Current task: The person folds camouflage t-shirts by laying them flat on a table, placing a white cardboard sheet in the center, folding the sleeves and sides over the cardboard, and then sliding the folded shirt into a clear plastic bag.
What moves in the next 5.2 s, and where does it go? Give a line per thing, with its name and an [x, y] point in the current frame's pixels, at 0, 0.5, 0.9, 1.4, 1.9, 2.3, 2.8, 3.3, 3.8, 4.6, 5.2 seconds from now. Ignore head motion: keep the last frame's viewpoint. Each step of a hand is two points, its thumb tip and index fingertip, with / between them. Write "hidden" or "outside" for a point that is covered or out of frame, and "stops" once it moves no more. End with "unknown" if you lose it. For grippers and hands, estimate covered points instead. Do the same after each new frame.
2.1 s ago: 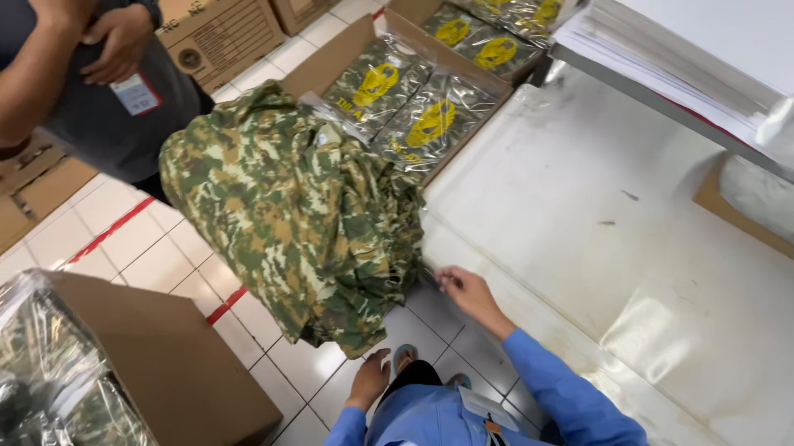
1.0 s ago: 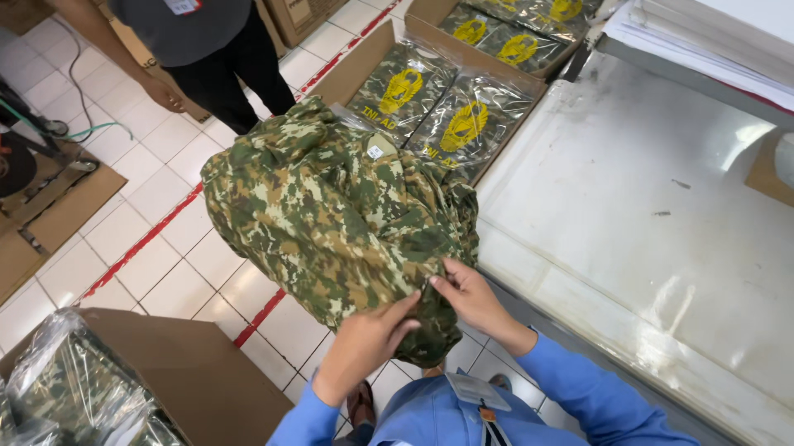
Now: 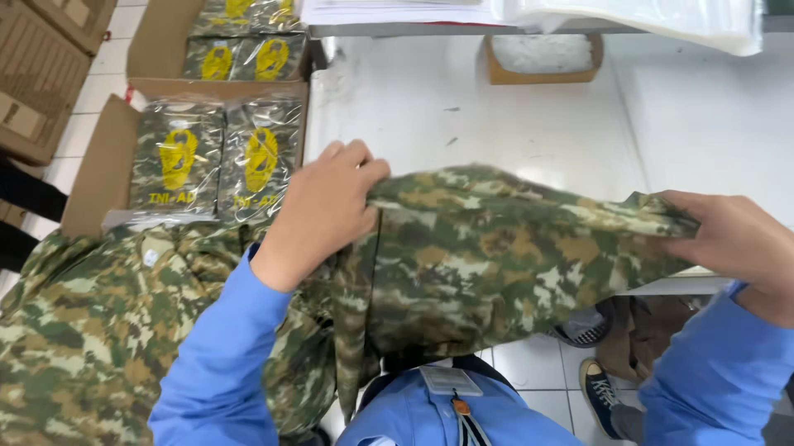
camouflage t-shirt: [490, 260] [759, 114] [561, 184] [511, 200] [502, 202] [492, 165] [487, 156] [486, 156] [477, 121] stops
white cardboard sheet: outside outside outside outside outside outside outside outside outside outside [457, 98]
left hand: [357, 203]/[380, 184] [590, 33]/[618, 13] [410, 130]/[405, 123] [385, 246]/[371, 251] [391, 200]/[382, 184] [387, 142]/[375, 128] [353, 235]/[331, 222] [339, 248]/[331, 237] [336, 249]/[332, 242] [351, 230]/[332, 221] [400, 191]/[416, 183]

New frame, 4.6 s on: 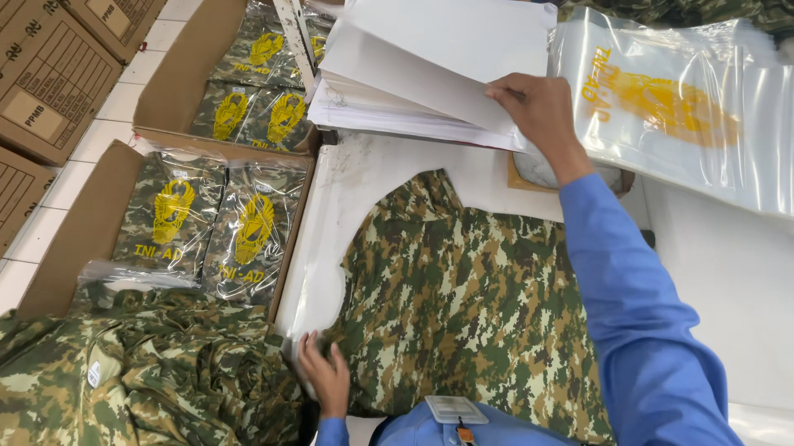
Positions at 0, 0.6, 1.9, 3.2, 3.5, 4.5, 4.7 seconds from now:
camouflage t-shirt: [471, 310] [471, 310] [471, 310] [552, 257] [561, 234] [541, 297] [530, 317]
white cardboard sheet: [428, 68] [471, 266] [427, 314] [412, 347] stops
left hand: [336, 344]/[318, 329] [385, 378]/[407, 365] [375, 354]/[368, 331] [379, 211]/[376, 201] [381, 221]/[380, 221] [362, 293]/[362, 300] [362, 276]/[356, 263]
right hand: [486, 96]/[487, 95] [513, 320]/[531, 269] [496, 337]/[506, 328] [636, 250]/[638, 226] [671, 276]/[663, 263] [466, 336]/[454, 334] [575, 304]/[570, 293]

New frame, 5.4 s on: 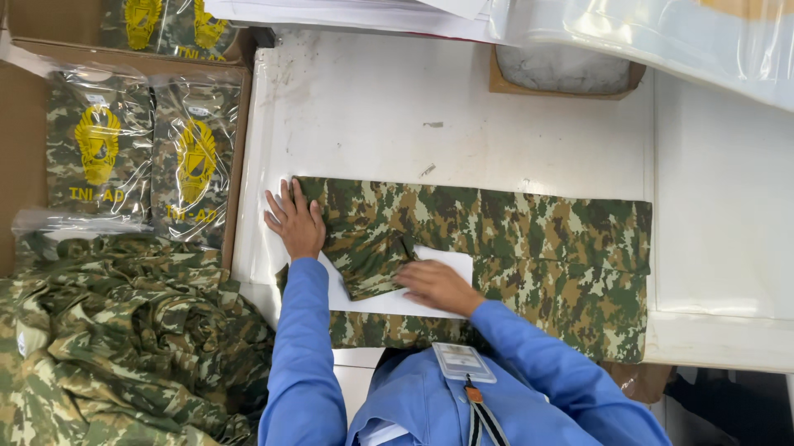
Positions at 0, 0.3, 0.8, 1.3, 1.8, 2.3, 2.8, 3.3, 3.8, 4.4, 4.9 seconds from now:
camouflage t-shirt: [484, 263] [476, 265] [477, 266] [480, 269] [469, 252] [462, 254] [451, 254] [455, 241] [457, 241] [455, 239] [446, 240]
left hand: [313, 201]/[295, 181] [310, 202]/[294, 182] [308, 301]/[290, 289] [341, 375]/[343, 365] [330, 239]/[343, 239] [318, 247]/[316, 233] [303, 265]/[295, 264] [313, 225]/[308, 221] [307, 242]/[301, 235] [302, 240]/[290, 238] [304, 239]/[292, 239]
right hand: [410, 285]/[402, 274] [401, 294]/[391, 291] [587, 335]/[596, 321] [625, 374]/[641, 371] [636, 276]/[637, 274] [453, 199]/[451, 186] [373, 192]/[374, 179] [328, 239]/[331, 227] [319, 224]/[323, 220] [540, 69]/[546, 72] [408, 146]/[405, 126]

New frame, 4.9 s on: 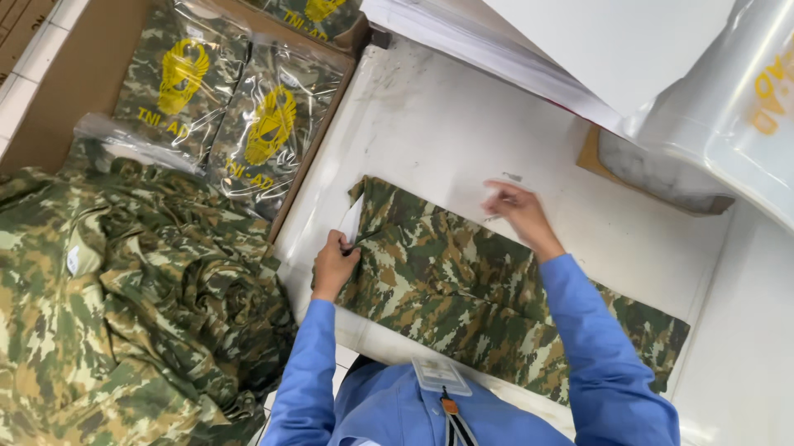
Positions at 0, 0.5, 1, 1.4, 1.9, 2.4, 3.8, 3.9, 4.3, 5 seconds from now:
camouflage t-shirt: [490, 297] [489, 297] [488, 297] [494, 301] [500, 298] [498, 310] [407, 271] [405, 269] [423, 298] [421, 295]
white cardboard sheet: [352, 221] [352, 221] [352, 221] [352, 221] [352, 221] [352, 221] [329, 227] [330, 220] [428, 206] [429, 201]
small clear plastic clip: [489, 217] [354, 252] [347, 247] [350, 252] [369, 242] hidden hidden hidden hidden hidden
left hand: [357, 250]/[346, 246] [353, 257]/[344, 253] [350, 253]/[341, 249] [350, 253]/[340, 248] [373, 247]/[360, 242] [383, 255]/[381, 244] [360, 294]/[326, 293] [348, 287]/[323, 284] [374, 239]/[364, 230] [373, 224]/[360, 219]
right hand: [492, 201]/[495, 180] [362, 250]/[360, 248] [350, 242]/[358, 245] [366, 261]/[356, 251] [377, 238]/[382, 236] [455, 272]/[460, 260] [417, 220]/[422, 198] [453, 225]/[464, 206] [487, 323]/[491, 315] [483, 233]/[501, 232]

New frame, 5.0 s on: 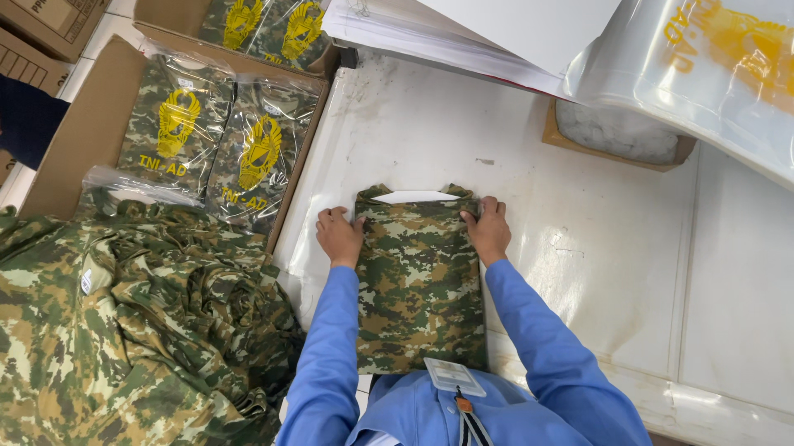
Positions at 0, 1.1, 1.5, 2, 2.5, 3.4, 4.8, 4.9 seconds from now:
camouflage t-shirt: [419, 282] [475, 227] [476, 242] stops
clear plastic bag with yellow emblem: [713, 68] [713, 68] [713, 68] outside outside [456, 293] [420, 262] [417, 260]
left hand: [363, 219]/[350, 217] [409, 280]/[398, 275] [456, 327]/[466, 309] [456, 327]/[466, 313] [437, 302]/[448, 290] [390, 258]/[390, 241] [467, 278]/[473, 283] [470, 276]/[474, 278]
right hand: [466, 210]/[483, 207] [542, 307]/[531, 301] [568, 254]/[552, 246] [648, 107]/[650, 78] [762, 49]/[754, 64] [547, 273]/[577, 266] [478, 285]/[484, 282] [485, 293]/[494, 282]

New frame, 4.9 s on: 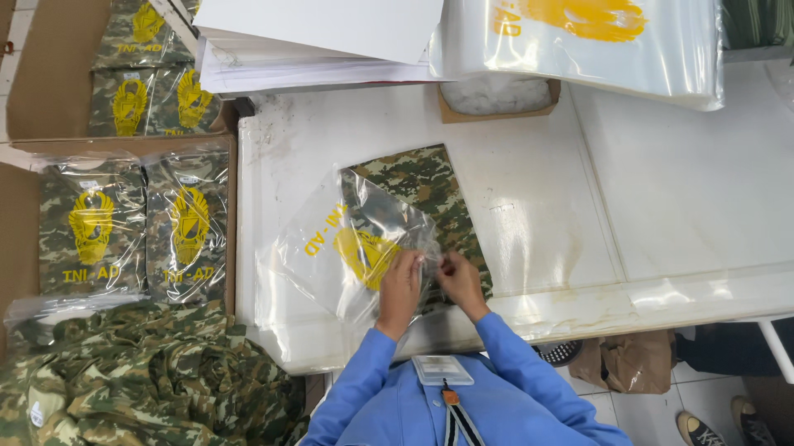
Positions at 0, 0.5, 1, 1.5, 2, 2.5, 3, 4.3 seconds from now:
camouflage t-shirt: [416, 223] [416, 223] [416, 223] [416, 223] [416, 223] [416, 223] [417, 237] [422, 246]
clear plastic bag with yellow emblem: [354, 254] [375, 231] [301, 207] [374, 123] [386, 131] [385, 131] [374, 132] [376, 139]
left hand: [415, 255]/[420, 256] [379, 286]/[379, 267] [252, 193]/[253, 174] [332, 173]/[327, 138] [344, 160]/[339, 153] [348, 170]/[342, 165] [342, 171]/[334, 165] [345, 199]/[344, 194]
right hand: [439, 268]/[443, 255] [477, 232]/[472, 214] [369, 155]/[368, 152] [429, 120]/[430, 116] [450, 139]/[456, 138] [463, 177]/[461, 169] [353, 217]/[349, 216] [454, 169]/[460, 169]

